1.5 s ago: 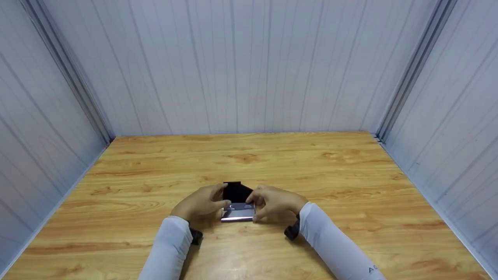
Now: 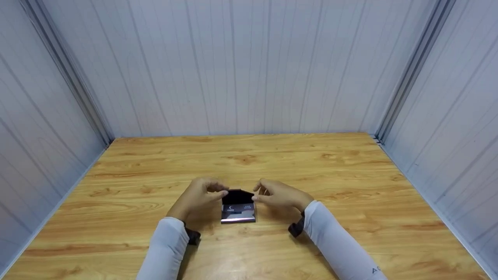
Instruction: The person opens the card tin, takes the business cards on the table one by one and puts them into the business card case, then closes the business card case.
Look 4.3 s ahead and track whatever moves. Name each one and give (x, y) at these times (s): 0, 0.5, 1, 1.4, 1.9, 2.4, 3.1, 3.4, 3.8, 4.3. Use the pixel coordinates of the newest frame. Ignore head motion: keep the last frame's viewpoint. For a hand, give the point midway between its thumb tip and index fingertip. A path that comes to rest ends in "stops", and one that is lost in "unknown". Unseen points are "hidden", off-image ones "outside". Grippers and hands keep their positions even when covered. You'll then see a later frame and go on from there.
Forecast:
dark gray metal business card case: (238, 212) (238, 212) (239, 212) (239, 212) (238, 212) (238, 212) (244, 211) (253, 211) (263, 211) (264, 211)
left hand: (226, 190) (227, 205) (227, 215) (227, 218) (227, 215) (226, 212) (233, 212) (242, 211) (248, 210) (249, 210)
right hand: (250, 194) (248, 201) (248, 204) (247, 206) (246, 207) (244, 212) (251, 212) (260, 211) (270, 212) (270, 211)

